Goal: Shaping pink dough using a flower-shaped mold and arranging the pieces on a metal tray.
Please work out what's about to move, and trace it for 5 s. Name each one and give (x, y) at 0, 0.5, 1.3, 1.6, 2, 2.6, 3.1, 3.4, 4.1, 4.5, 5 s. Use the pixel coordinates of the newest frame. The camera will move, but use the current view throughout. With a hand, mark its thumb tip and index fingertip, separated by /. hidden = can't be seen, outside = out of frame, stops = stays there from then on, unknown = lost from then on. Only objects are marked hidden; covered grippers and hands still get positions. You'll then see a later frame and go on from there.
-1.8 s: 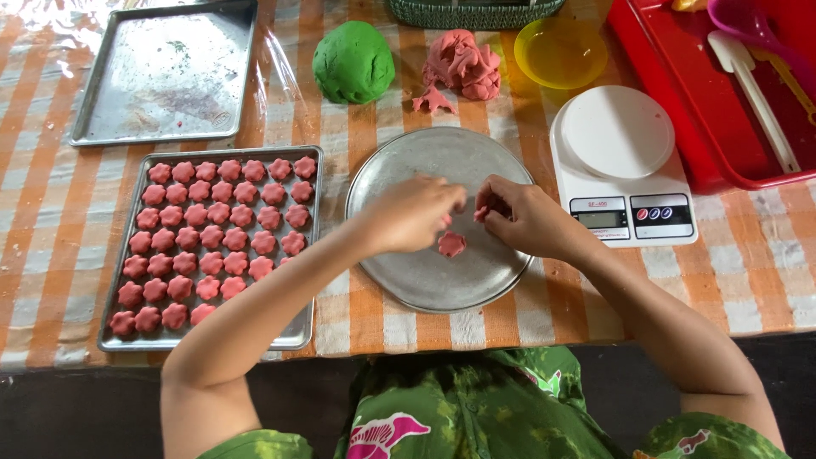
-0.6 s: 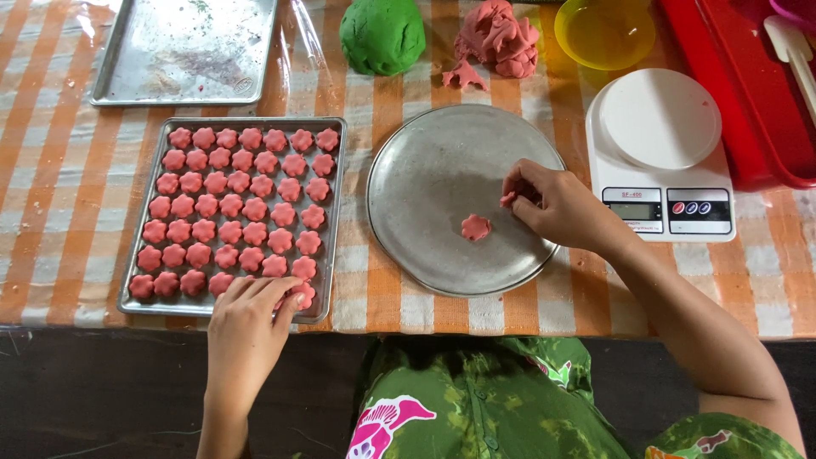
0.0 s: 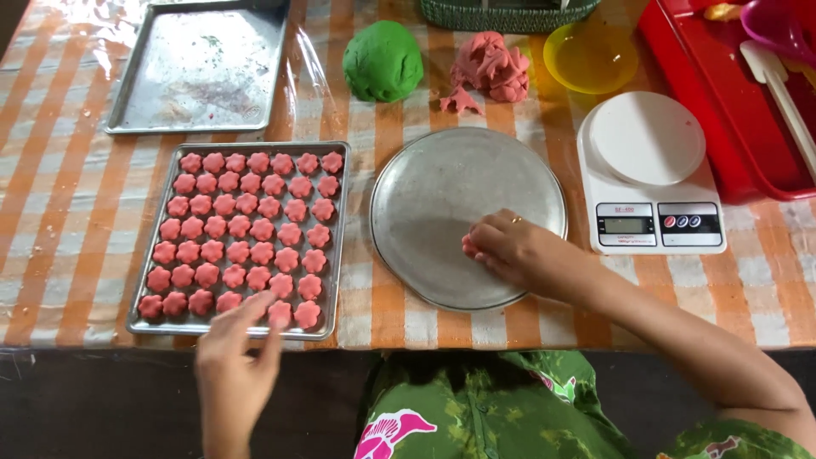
metal tray of pink dough flowers: (242, 237) (242, 237) (242, 237) (242, 237) (247, 240) (241, 233) (236, 218) (235, 155) (241, 71) stops
empty stained metal tray: (201, 65) (201, 65) (201, 65) (201, 65) (171, 81) (22, 208) (37, 214) (33, 212) (57, 244) (141, 265) (228, 240)
left hand: (275, 318)/(271, 297) (144, 324)/(133, 309) (131, 204)/(142, 168) (172, 137)/(186, 129) (142, 165)/(156, 142) (30, 297)/(42, 280) (27, 308)/(38, 296) (25, 306)/(36, 295) (69, 341)/(68, 326) (127, 376)/(129, 363) (206, 346)/(226, 334)
right hand: (473, 259)/(470, 253) (476, 244)/(463, 245) (482, 74)/(473, 38) (317, 328)/(299, 317) (270, 345)/(282, 344) (263, 332)/(277, 329) (269, 309)/(283, 306) (261, 238)/(275, 246) (277, 127)/(280, 151) (279, 134)/(292, 139) (357, 131)/(356, 126)

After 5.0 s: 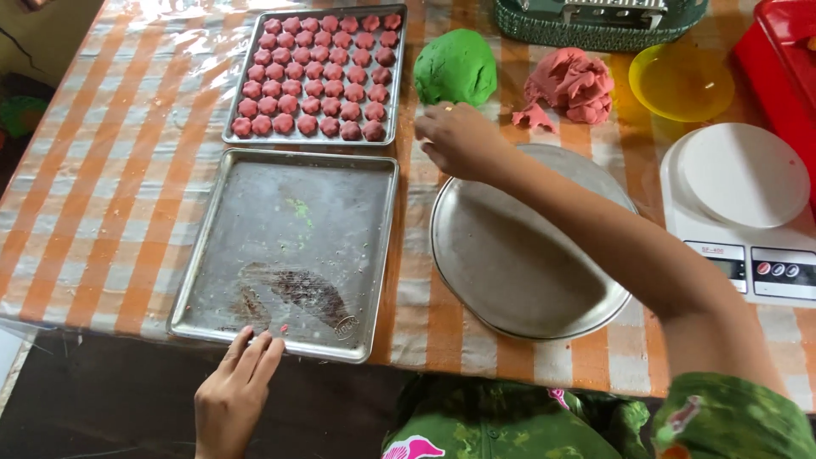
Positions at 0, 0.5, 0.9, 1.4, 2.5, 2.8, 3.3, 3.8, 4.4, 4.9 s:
large lump of pink dough: (570, 85) (570, 85) (577, 88) (588, 89) (638, 85) (676, 84) (665, 110) (614, 180) (514, 240) (546, 231)
left hand: (261, 353)/(281, 344) (319, 328)/(323, 302) (551, 101)/(558, 86) (583, 113)/(587, 53) (639, 50)/(630, 37) (710, 91)/(666, 39) (632, 22)/(644, 51) (576, 173)/(573, 115) (545, 317)/(498, 231) (550, 314)/(498, 225)
right hand: (426, 146)/(425, 142) (545, 128)/(524, 105) (573, 80)/(553, 76) (606, 99)/(599, 71) (631, 27)/(623, 75) outside/(672, 44) (657, 56)/(607, 4) (559, 175)/(554, 152) (468, 251)/(455, 205) (506, 225)/(528, 215)

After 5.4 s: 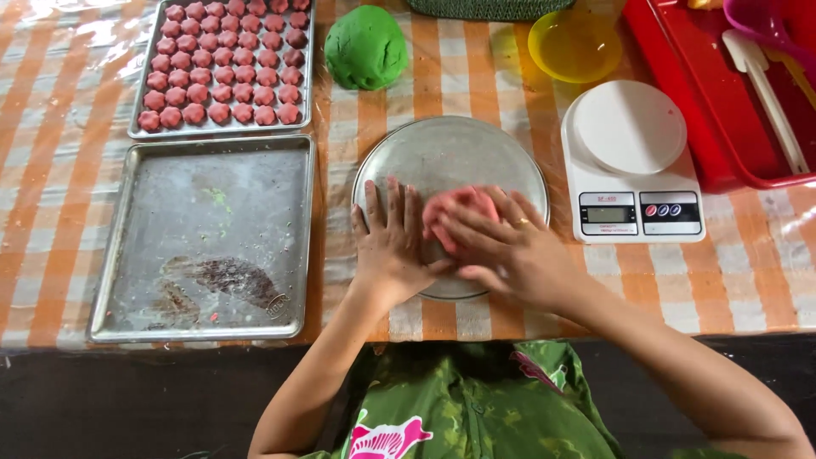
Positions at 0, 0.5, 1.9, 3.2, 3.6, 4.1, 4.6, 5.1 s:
large lump of pink dough: (459, 217) (449, 240) (436, 206) (451, 170) (438, 187) (445, 215) (465, 206) (478, 220)
right hand: (456, 261)/(441, 215) (427, 254)/(437, 237) (424, 167)/(435, 189) (468, 119)/(458, 104) (441, 216)/(444, 144) (384, 208)/(397, 212) (467, 201)/(464, 196) (477, 257)/(466, 211)

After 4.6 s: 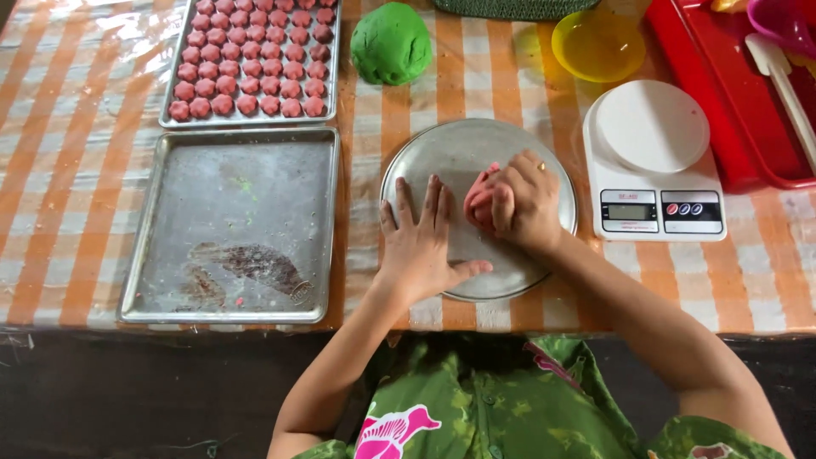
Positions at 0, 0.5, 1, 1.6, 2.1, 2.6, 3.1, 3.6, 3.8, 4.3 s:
large lump of pink dough: (488, 201) (502, 215) (499, 217) (490, 186) (477, 194) (478, 191) (471, 197) (498, 172) (488, 182) (490, 188)
left hand: (486, 275)/(443, 193) (487, 272)/(442, 194) (486, 268)/(442, 194) (487, 270)/(443, 194) (490, 269)/(443, 192) (486, 274)/(442, 193) (491, 271)/(443, 195) (496, 275)/(442, 179) (535, 277)/(477, 146) (512, 167)/(498, 152)
right hand: (491, 196)/(487, 192) (499, 251)/(491, 206) (477, 239)/(473, 208) (474, 156)/(463, 133) (449, 181)/(478, 190) (462, 140)/(484, 161) (448, 216)/(457, 164) (513, 129)/(495, 123) (510, 137)/(486, 140) (502, 159)/(504, 172)

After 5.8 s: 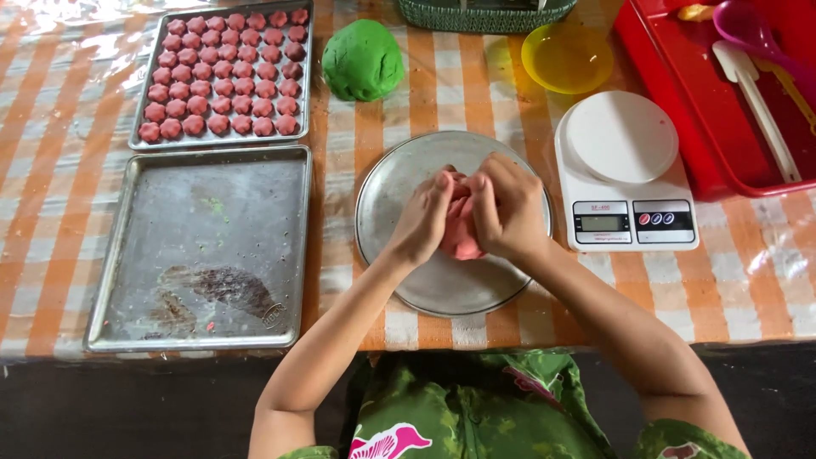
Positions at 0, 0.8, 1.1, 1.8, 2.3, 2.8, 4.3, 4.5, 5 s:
large lump of pink dough: (463, 219) (448, 205) (439, 219) (486, 248) (438, 193) (454, 215) (455, 199) (456, 215) (466, 245)
left hand: (449, 171)/(472, 202) (440, 167)/(444, 180) (403, 153)/(433, 199) (497, 203)/(500, 232) (378, 150)/(412, 164) (432, 166)/(438, 185) (442, 190)/(444, 153) (417, 178)/(455, 192) (466, 196)/(480, 228)
right hand: (479, 181)/(465, 189) (477, 175)/(464, 173) (457, 214)/(453, 204) (515, 149)/(521, 104) (432, 206)/(444, 158) (497, 182)/(453, 202) (490, 161)/(462, 165) (491, 170)/(469, 205) (482, 184)/(454, 128)

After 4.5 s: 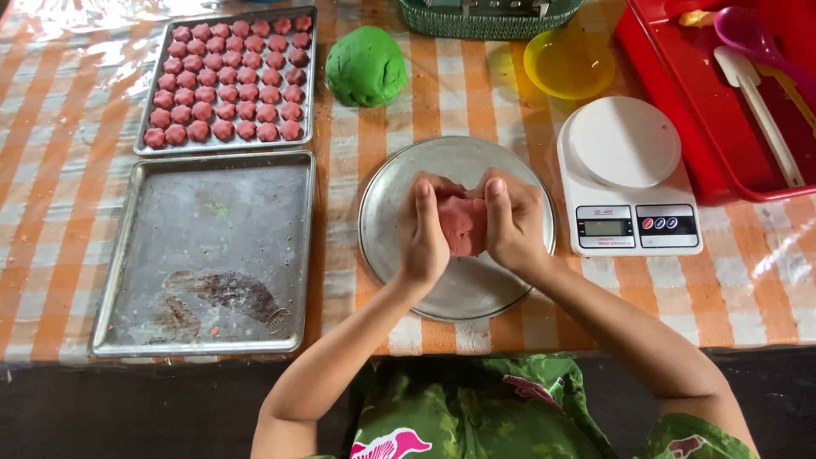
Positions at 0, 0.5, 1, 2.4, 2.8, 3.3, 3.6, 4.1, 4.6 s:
large lump of pink dough: (462, 223) (472, 254) (480, 262) (482, 245) (475, 212) (453, 237) (472, 224) (460, 86) (451, 79)
left hand: (423, 187)/(460, 200) (471, 204)/(485, 236) (492, 222)/(502, 250) (507, 255)/(518, 216) (469, 202)/(475, 168) (425, 182)/(458, 142) (382, 173)/(419, 128) (436, 188)/(418, 138) (450, 212)/(441, 157)
right hand: (496, 179)/(473, 213) (489, 194)/(460, 137) (540, 154)/(504, 140) (502, 219)/(467, 161) (506, 162)/(465, 141) (433, 239)/(420, 183) (478, 183)/(456, 193) (483, 51)/(482, 57) (440, 59)/(441, 45)

